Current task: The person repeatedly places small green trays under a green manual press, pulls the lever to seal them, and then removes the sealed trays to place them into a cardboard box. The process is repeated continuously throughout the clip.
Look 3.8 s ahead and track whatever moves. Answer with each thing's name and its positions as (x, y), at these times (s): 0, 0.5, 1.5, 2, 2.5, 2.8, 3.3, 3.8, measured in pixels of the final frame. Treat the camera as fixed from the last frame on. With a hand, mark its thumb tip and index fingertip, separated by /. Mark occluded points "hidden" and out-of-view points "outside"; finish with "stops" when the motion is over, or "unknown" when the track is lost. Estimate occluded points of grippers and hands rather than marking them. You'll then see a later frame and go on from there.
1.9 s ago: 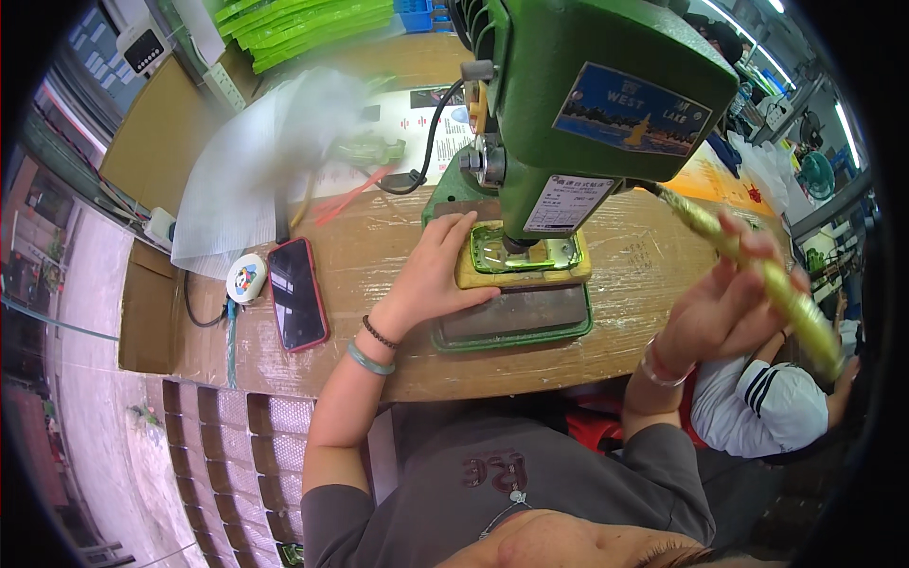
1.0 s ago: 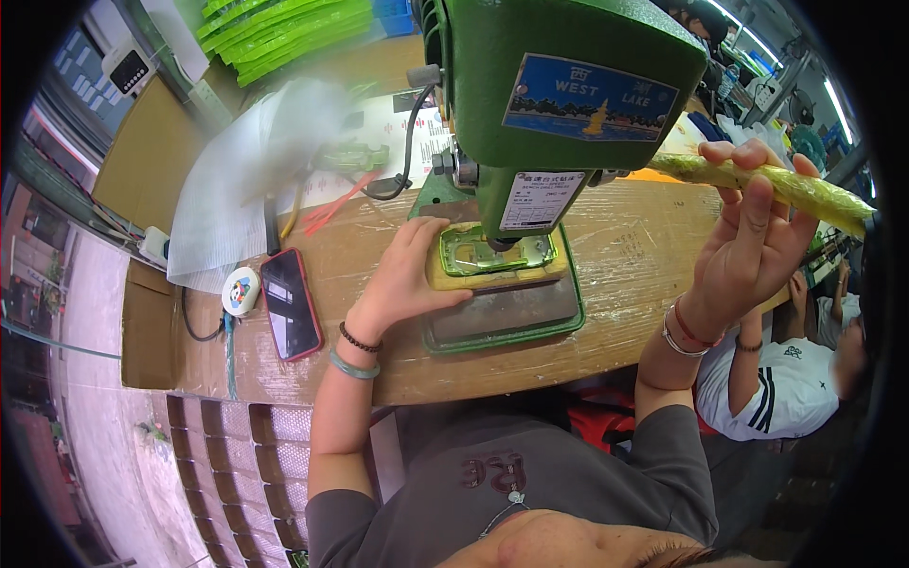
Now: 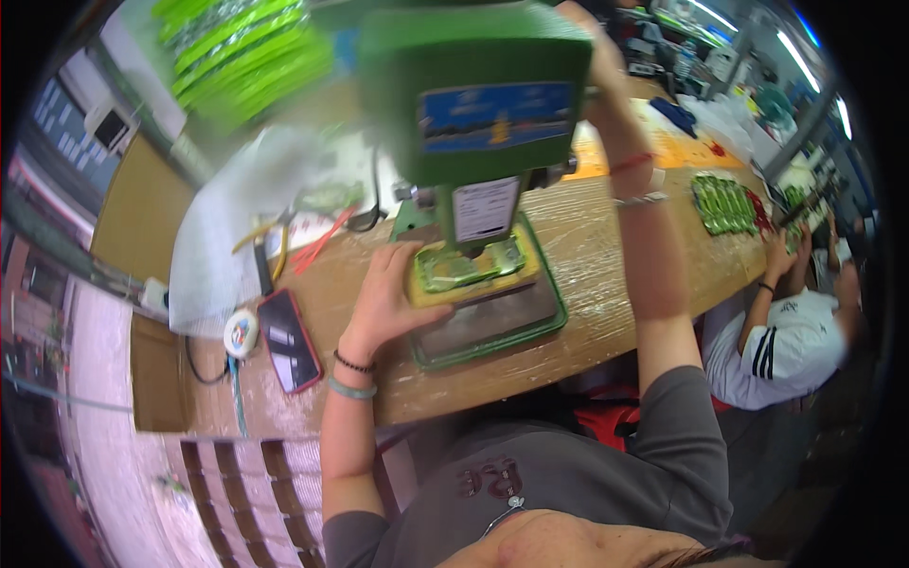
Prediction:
shiny green tray-like shell: (470, 263) (470, 266) hidden hidden hidden hidden (701, 226) (701, 226)
shiny green tray-like shell: hidden hidden hidden outside outside (316, 437) (474, 314) (482, 349)
left hand: (441, 308)/(418, 245) (443, 310)/(417, 246) (414, 346)/(380, 288) outside outside (296, 446)/(300, 425) (502, 368)/(483, 321) (476, 400)/(435, 323)
right hand: (550, 34)/(536, 25) (514, 244)/(527, 246) (671, 245)/(668, 238) (546, 349)/(524, 331) (504, 385)/(493, 379) (427, 442)/(393, 409) (511, 322)/(497, 293) (506, 340)/(486, 321)

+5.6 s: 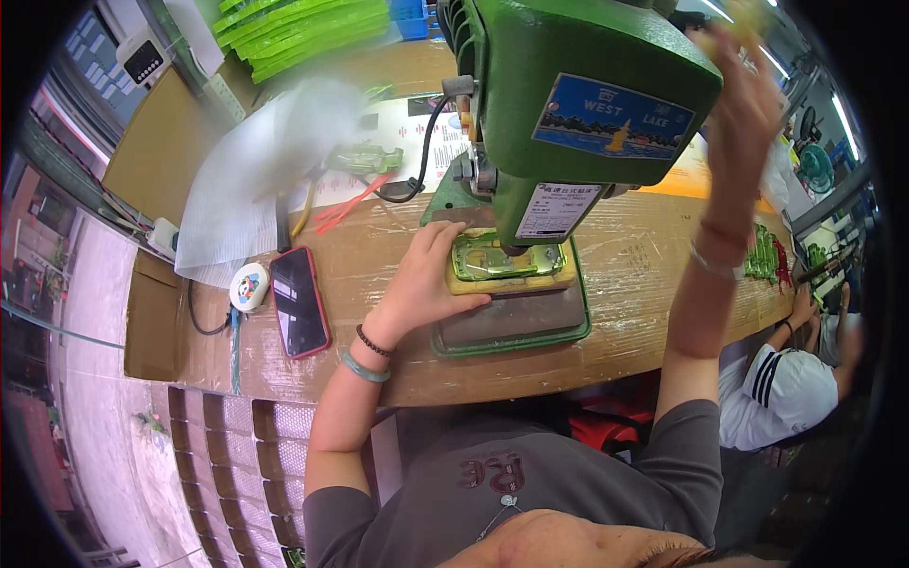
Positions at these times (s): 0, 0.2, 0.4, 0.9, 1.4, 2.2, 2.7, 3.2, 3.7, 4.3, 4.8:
gold-wrapped press lever: (739, 26) (773, 208) (773, 230) (783, 157) (777, 206) (777, 209) hidden hidden hidden hidden hidden
yellow holding jig: (511, 275) (518, 277) (518, 277) (518, 274) (530, 272) (528, 271) (525, 267) (523, 261) stops
shiny green tray-like shell: (507, 258) (514, 260) (517, 260) (517, 256) (529, 255) (526, 254) (529, 254) (624, 238) (732, 260) stops
shiny green tray-like shell: outside outside outside outside outside outside outside outside outside outside (297, 525)
left hand: (487, 300)/(471, 224) (487, 299)/(473, 223) (488, 298)/(475, 224) (486, 300)/(473, 223) (494, 300)/(482, 223) (500, 298)/(487, 223) (488, 295)/(477, 225) (479, 292)/(468, 223) (477, 298)/(460, 224) (236, 522)/(238, 531) (226, 559)/(227, 559)
right hand: (715, 50)/(698, 32) (798, 210)/(799, 164) (795, 251)/(808, 211) (775, 155)/(777, 125) (777, 206)/(787, 168) (757, 191)/(782, 162) (586, 199)/(586, 193) (659, 227)/(663, 217) (717, 268)/(722, 265) (598, 315)/(580, 300) (527, 403)/(516, 393)

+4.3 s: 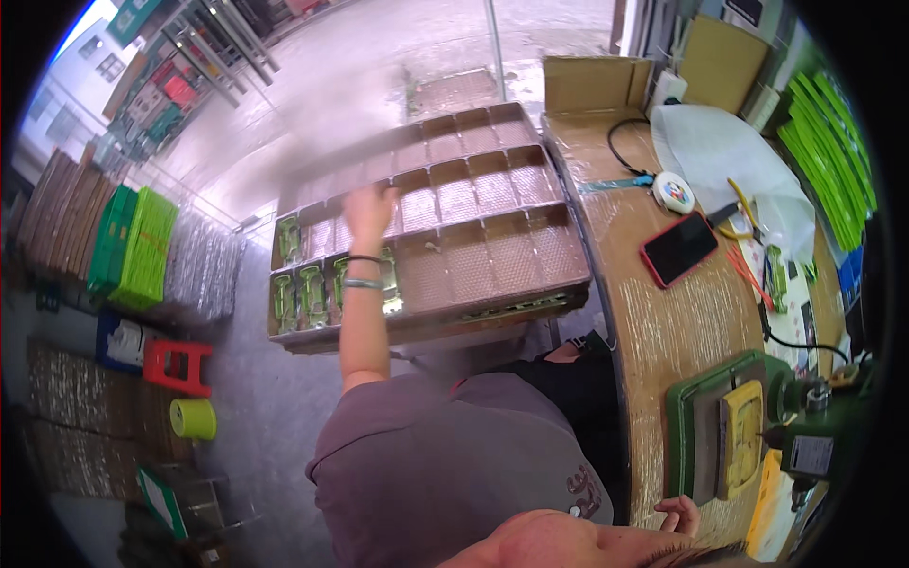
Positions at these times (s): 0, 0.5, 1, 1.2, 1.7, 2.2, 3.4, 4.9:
shiny green tray-like shell: (290, 239) (434, 272) (644, 325) (677, 381) (678, 413) (746, 378) (749, 443) (745, 432)
left hand: (389, 191)/(375, 194) (320, 181)/(319, 182) (664, 320)/(664, 317) (681, 370)/(689, 367) (656, 403)/(716, 389) (725, 367)/(760, 344) (704, 428)/(756, 394) (704, 415)/(754, 387)
right hand: (675, 514)/(686, 495) (647, 480)/(650, 468) (616, 398)/(670, 380) (661, 433)/(692, 418) (687, 451)/(700, 425) (725, 491)/(727, 484) unknown

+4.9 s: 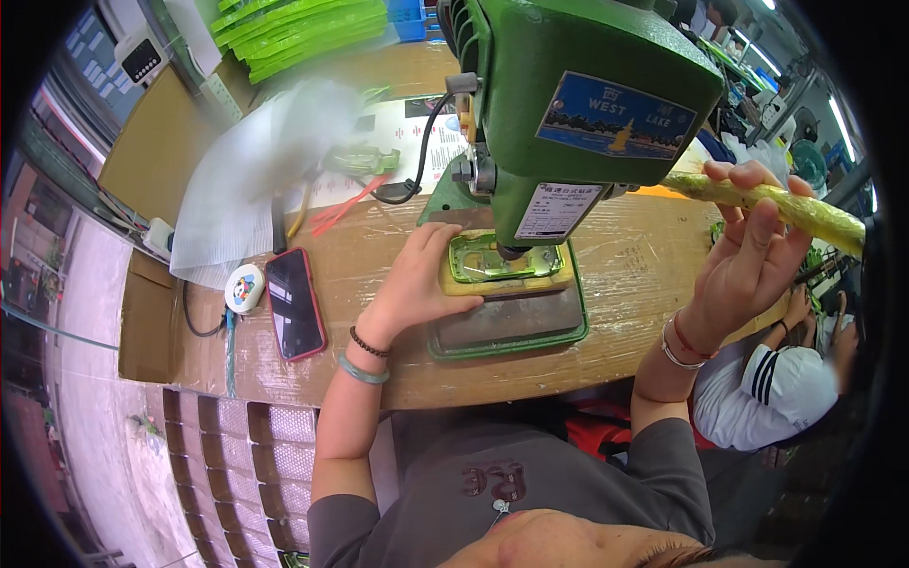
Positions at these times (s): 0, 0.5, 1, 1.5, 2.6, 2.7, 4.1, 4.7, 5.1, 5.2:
gold-wrapped press lever: (767, 202) (730, 281) hidden hidden hidden hidden hidden hidden hidden hidden
yellow holding jig: (507, 277) (508, 279) (504, 269) (499, 271) (502, 258) (502, 258) (502, 258) (502, 258) (505, 271) (506, 273)
shiny green tray-like shell: (504, 260) (505, 261) (499, 253) (496, 255) hidden hidden (707, 256) stops
shiny green tray-like shell: hidden hidden hidden hidden outside outside (486, 379) (465, 267) (520, 264) (520, 265)
left hand: (475, 301)/(459, 228) (473, 302)/(459, 227) (467, 298)/(451, 226) (458, 297)/(444, 229) (355, 394)/(333, 383) (332, 404)/(314, 402) (453, 408)/(442, 333) (431, 282)/(414, 232) (488, 287)/(473, 222) (486, 294)/(469, 221)
right hand: (773, 208)/(782, 166) (741, 302)/(773, 270) (595, 69)/(605, 52) (544, 246)/(553, 250) (595, 354)/(589, 354) (584, 365)/(578, 365) (502, 351)/(484, 343) (575, 270)/(571, 261) (542, 244)/(556, 246) (548, 243)/(560, 245)

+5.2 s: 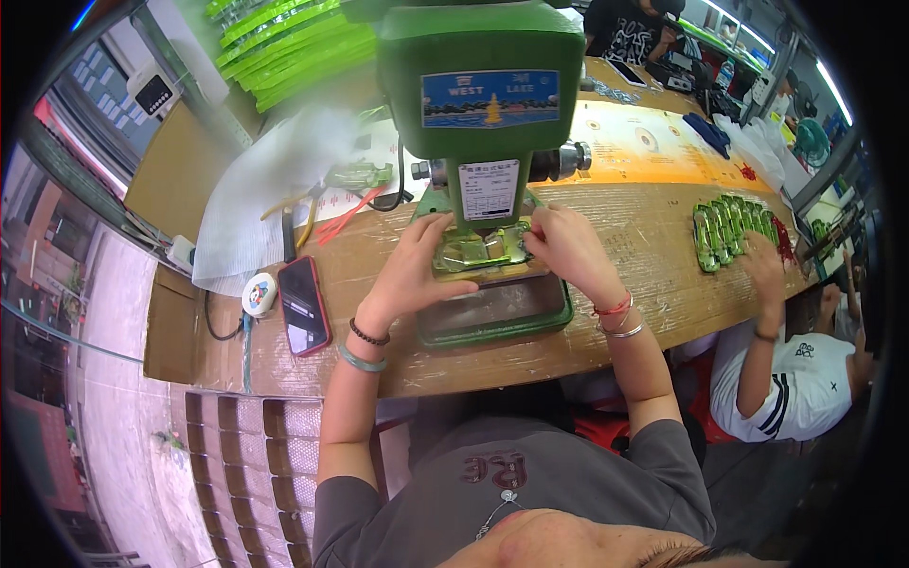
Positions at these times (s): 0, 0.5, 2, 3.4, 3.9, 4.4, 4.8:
gold-wrapped press lever: hidden hidden (701, 103) outside hidden hidden hidden
shiny green tray-like shell: (484, 248) (478, 249) (480, 248) (488, 244) (491, 247) (618, 220) (696, 219)
right hand: (529, 234)/(542, 236) (533, 237)/(547, 238) (706, 111)/(701, 81) (596, 25)/(591, 5) (565, 212)/(573, 220) (655, 207)/(656, 195) (704, 243)/(710, 237)

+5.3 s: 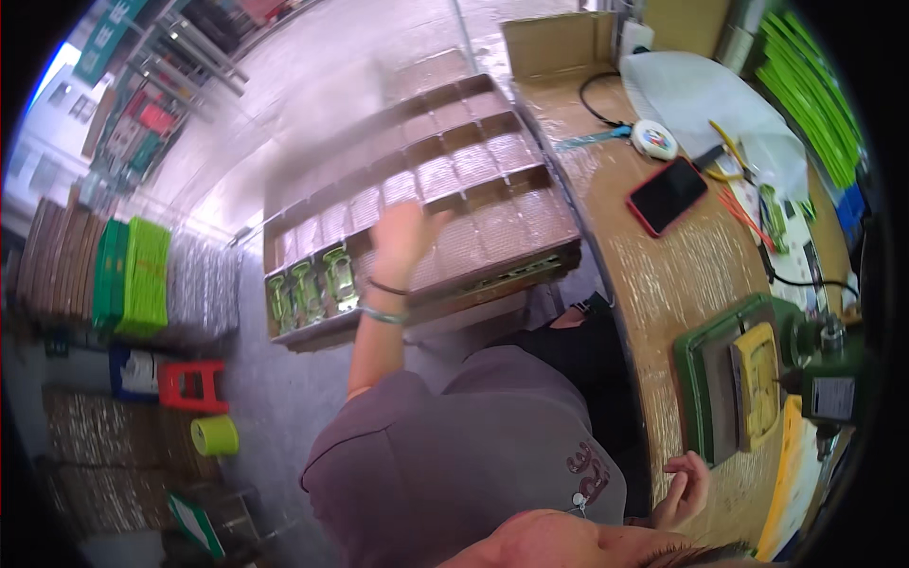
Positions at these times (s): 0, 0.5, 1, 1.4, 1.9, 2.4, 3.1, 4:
shiny green tray-like shell: (341, 278) (342, 255) (661, 327) (671, 385) (764, 312) (759, 383) (759, 389) (759, 391)
left hand: (445, 225)/(419, 228) (368, 239)/(353, 245) (676, 343)/(668, 340) (633, 388)/(692, 345) (725, 300)/(759, 268) (732, 372)/(777, 337) (720, 376)/(769, 337) (721, 380)/(770, 343)
right hand: (682, 474)/(689, 456) (653, 430)/(658, 414) (664, 372)/(683, 342) (695, 403)/(716, 372) (732, 446)/(739, 434) (759, 418)/(756, 431) (849, 391)/(850, 387) unknown

